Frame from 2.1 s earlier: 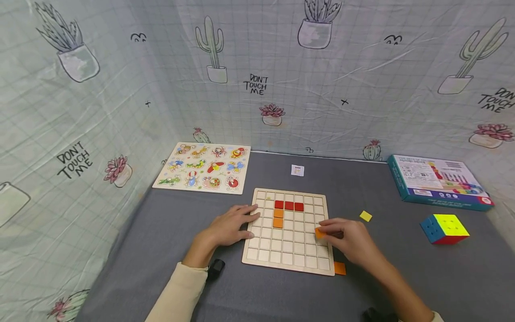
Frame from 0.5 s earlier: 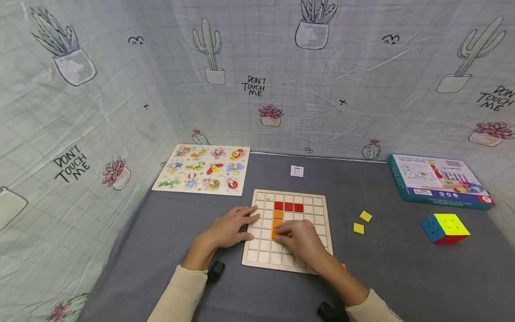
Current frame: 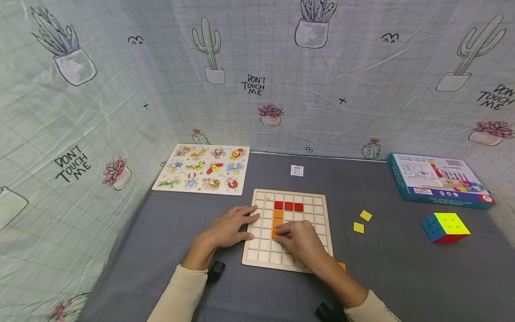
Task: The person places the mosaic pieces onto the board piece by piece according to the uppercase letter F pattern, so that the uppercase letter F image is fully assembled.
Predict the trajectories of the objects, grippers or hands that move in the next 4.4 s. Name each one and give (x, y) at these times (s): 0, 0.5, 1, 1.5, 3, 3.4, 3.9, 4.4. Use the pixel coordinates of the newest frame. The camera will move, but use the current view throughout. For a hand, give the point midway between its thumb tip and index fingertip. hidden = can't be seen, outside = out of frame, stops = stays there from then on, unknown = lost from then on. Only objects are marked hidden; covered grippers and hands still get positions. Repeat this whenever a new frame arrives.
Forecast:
orange square mosaic tile: (342, 267) (342, 267) (342, 267) (342, 267) (341, 269) (344, 263) (333, 250) (302, 244)
right hand: (273, 236) (274, 238) (276, 240) (312, 244) (336, 271) (340, 267) (329, 252) (299, 248)

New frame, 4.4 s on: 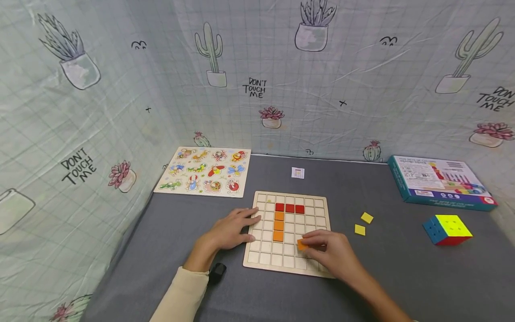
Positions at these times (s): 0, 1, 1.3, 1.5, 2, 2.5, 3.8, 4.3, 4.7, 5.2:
orange square mosaic tile: (303, 245) (276, 247) stops
right hand: (300, 249) (274, 251) (273, 252) (273, 252) (275, 252) (277, 250) (356, 232) stops

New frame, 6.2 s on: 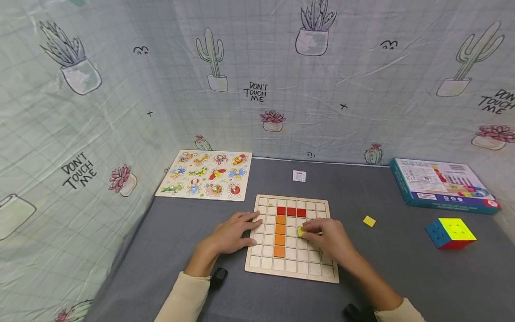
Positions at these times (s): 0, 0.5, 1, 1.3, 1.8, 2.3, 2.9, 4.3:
yellow square mosaic tile: (302, 233) (292, 231) stops
right hand: (300, 234) (290, 233) (289, 233) (289, 234) (289, 234) (290, 235) (333, 227) (367, 225)

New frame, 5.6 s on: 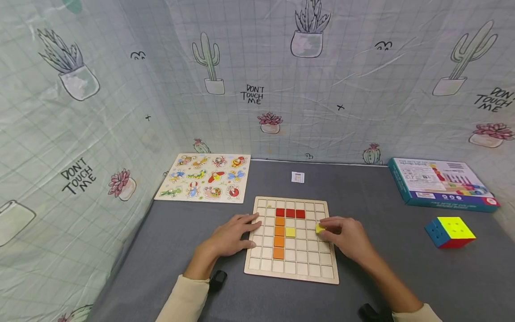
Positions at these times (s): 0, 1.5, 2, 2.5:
yellow square mosaic tile: (320, 229) (300, 233) stops
right hand: (318, 230) (298, 235) stops

